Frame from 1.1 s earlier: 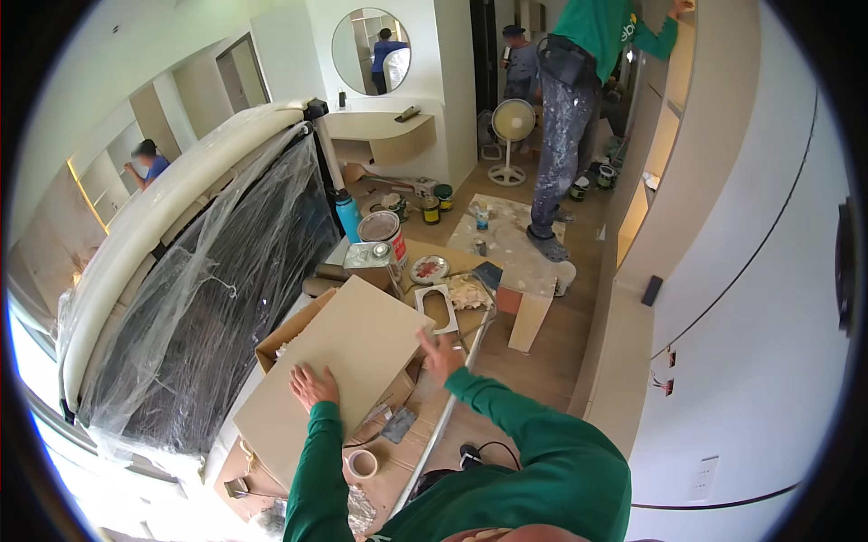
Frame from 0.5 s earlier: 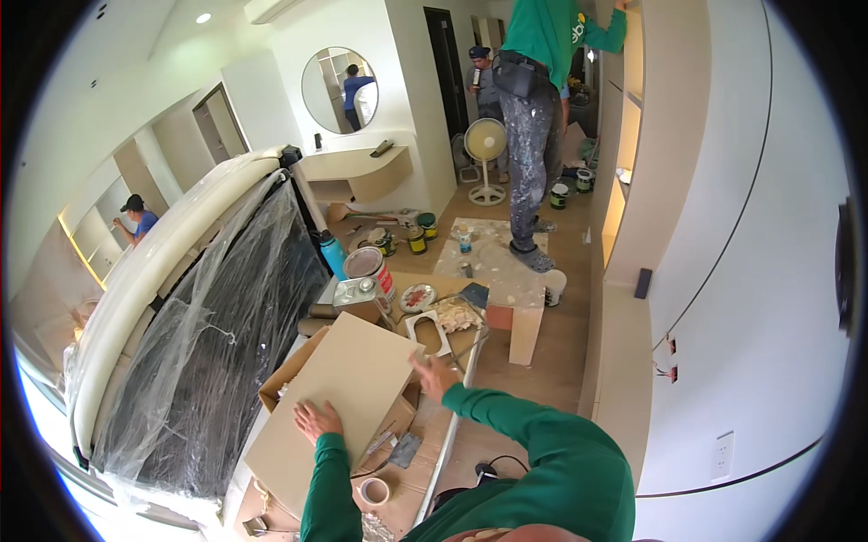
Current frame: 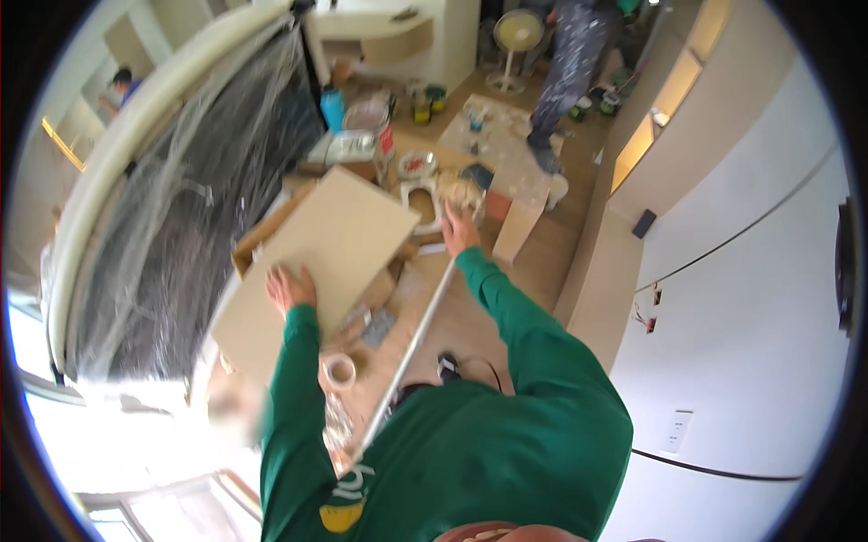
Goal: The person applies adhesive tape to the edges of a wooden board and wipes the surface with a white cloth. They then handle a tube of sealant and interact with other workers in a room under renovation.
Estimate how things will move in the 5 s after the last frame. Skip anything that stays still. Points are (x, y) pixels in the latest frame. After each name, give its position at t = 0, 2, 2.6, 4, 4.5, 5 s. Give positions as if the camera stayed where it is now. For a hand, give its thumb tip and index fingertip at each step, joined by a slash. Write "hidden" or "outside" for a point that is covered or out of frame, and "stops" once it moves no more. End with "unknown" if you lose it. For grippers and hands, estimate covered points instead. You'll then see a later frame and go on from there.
left hand: (302, 269)/(279, 265) (302, 269)/(280, 264) (303, 269)/(281, 264) (271, 378)/(263, 366) (279, 360)/(278, 351) (280, 364)/(268, 354)
right hand: (443, 222)/(449, 199) (434, 226)/(431, 205) (422, 242)/(414, 221) (309, 402)/(282, 391) (310, 401)/(286, 389) (313, 388)/(289, 377)

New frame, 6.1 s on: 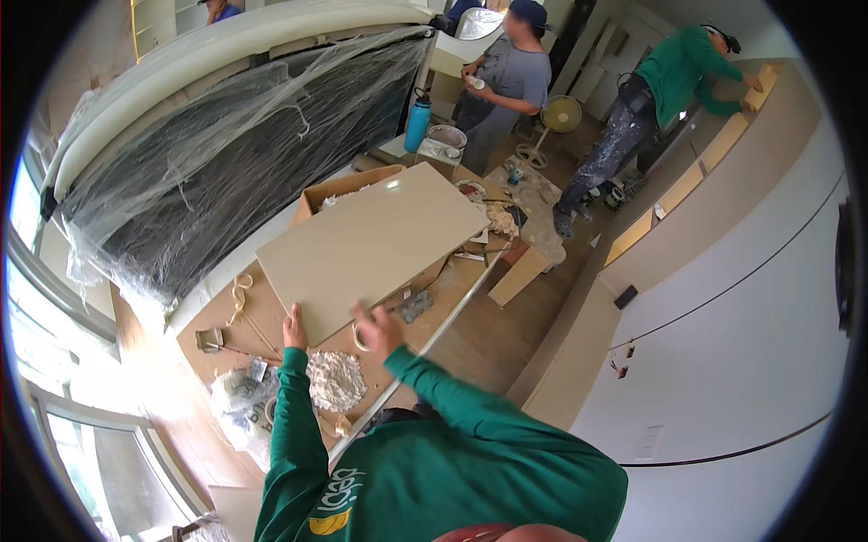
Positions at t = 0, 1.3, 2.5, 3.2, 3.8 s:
beige wooden board: (370, 247) (401, 225) stops
left hand: (299, 313)/(294, 299) (474, 277)/(467, 242) (490, 309)/(482, 317) (496, 327)/(487, 333) unknown
right hand: (368, 326)/(357, 304) (539, 354)/(537, 355) (568, 294)/(567, 301) (547, 287)/(547, 295) (554, 317)/(552, 325)

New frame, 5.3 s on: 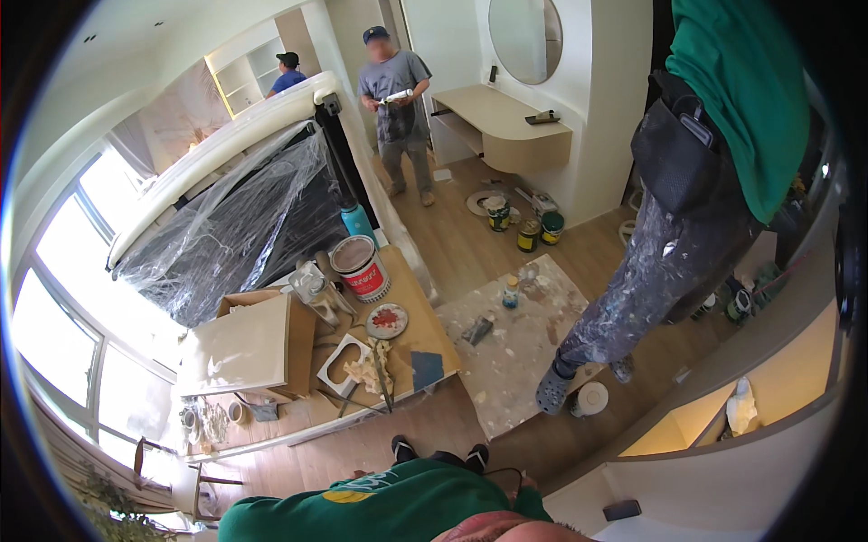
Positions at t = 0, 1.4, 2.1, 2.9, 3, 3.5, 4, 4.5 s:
sealant tube: (399, 96) (399, 96) (399, 96) (399, 96) (399, 96) (404, 129) (402, 172) (338, 240)
white sealant nozzle: hidden (374, 141) (374, 141) (374, 141) (374, 141) (408, 132) (390, 138) hidden
small gray sandpaper piece: hidden hidden hidden (487, 295) (486, 274) (475, 222) (466, 242) (431, 246)
right hand: (522, 468)/(515, 481) (517, 476)/(515, 484) (517, 464)/(528, 467) (480, 298)/(478, 310) (489, 248)/(488, 259) (456, 227)/(462, 228) (450, 260)/(456, 249) (420, 255)/(421, 253)

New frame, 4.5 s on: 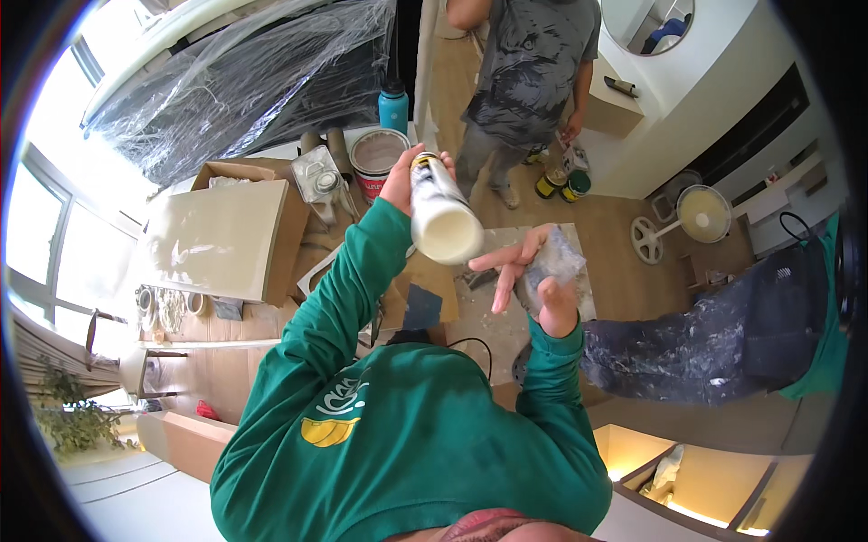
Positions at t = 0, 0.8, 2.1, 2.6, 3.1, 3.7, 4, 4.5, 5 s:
sealant tube: (439, 210) (408, 267) (442, 333) (458, 353) (490, 345) (426, 381) (420, 369) (489, 326) (542, 297)
white sealant nozzle: hidden hidden (445, 247) (454, 247) (445, 205) (416, 262) (406, 284) (392, 312) (426, 247)
small gray sandpaper piece: (556, 264) (557, 301) hidden hidden hidden hidden (529, 334) (574, 327) (603, 312)
left hand: (425, 142)/(442, 155) (432, 166)/(446, 174) (441, 252)/(499, 253) (458, 261)/(491, 243) (426, 238)/(484, 231) (405, 232)/(405, 220) (395, 327)/(380, 314) (416, 291)/(380, 302) (421, 299)/(417, 271)
right hand: (547, 282)/(528, 253) (558, 314)/(534, 269) (456, 343)/(460, 289) (466, 382)/(460, 358) (501, 383)/(488, 351) (494, 350)/(507, 309) (531, 349)/(531, 312) (563, 329)/(573, 299) (571, 312)/(593, 284)

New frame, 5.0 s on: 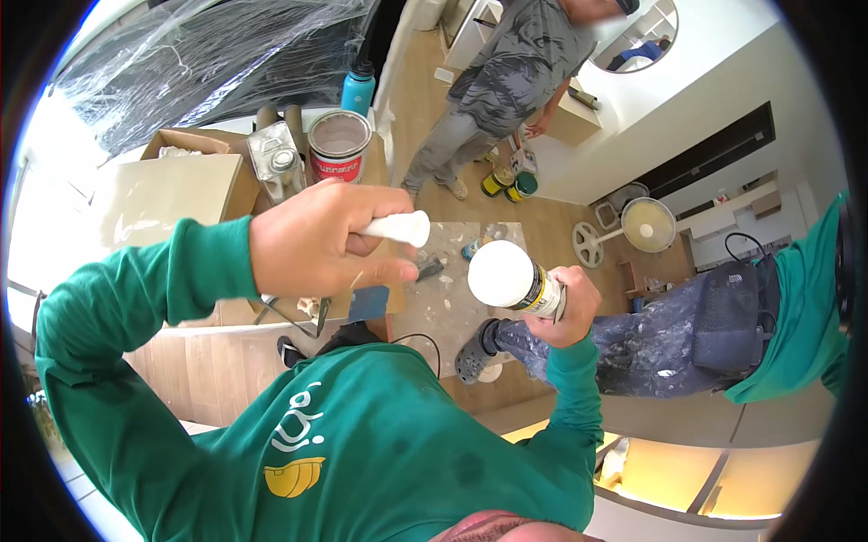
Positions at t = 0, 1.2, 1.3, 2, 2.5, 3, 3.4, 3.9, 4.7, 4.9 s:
sealant tube: (517, 282) (504, 276) (505, 271) (503, 228) (504, 217) (496, 215) (495, 206) (499, 181) (400, 188) (400, 188)
white sealant nozzle: (397, 228) (415, 251) (414, 236) (432, 157) (433, 157) (434, 166) (432, 151) (437, 126) hidden hidden
small gray sandpaper piece: (560, 302) (539, 304) (539, 300) (533, 266) (535, 253) hidden hidden hidden hidden hidden
left hand: (399, 279)/(394, 251) (424, 285)/(476, 194) (425, 270)/(471, 178) (462, 164)/(496, 110) (460, 157)/(502, 106) (456, 153)/(513, 120) (456, 141)/(506, 99) (461, 114)/(487, 68) (459, 97)/(468, 67) (441, 132)/(441, 105)
right hand: (527, 302)/(552, 275) (510, 312)/(535, 284) (509, 308)/(534, 281) (513, 275)/(537, 249) (517, 261)/(538, 234) (509, 261)/(517, 231) (509, 249)/(506, 225) (505, 212)/(499, 210) (427, 165)/(429, 160) (403, 186)/(406, 186)

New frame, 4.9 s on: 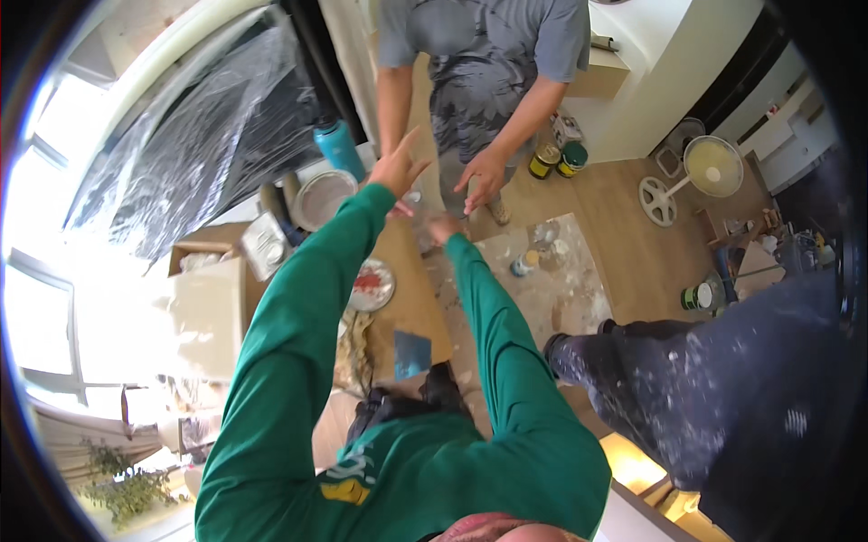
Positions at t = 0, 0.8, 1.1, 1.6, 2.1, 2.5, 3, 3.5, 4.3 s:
small gray sandpaper piece: hidden hidden (496, 265) (478, 298) (441, 363) (411, 363) (341, 404) (212, 410) (151, 388)
left hand: (432, 164)/(422, 131) (459, 242)/(447, 218) (361, 236)/(407, 224) (311, 391)/(318, 374) (291, 399)/(276, 373) (295, 393)/(292, 380) (307, 478)/(305, 480) (274, 489)/(276, 496) (232, 473)/(237, 475)
right hand: (422, 225)/(428, 220) (470, 231)/(466, 233) (485, 267)/(480, 264) (465, 298)/(462, 293) (429, 366)/(429, 356) (393, 364)/(395, 351) (333, 409)/(335, 405) (213, 417)/(217, 414) (152, 394)/(155, 392)

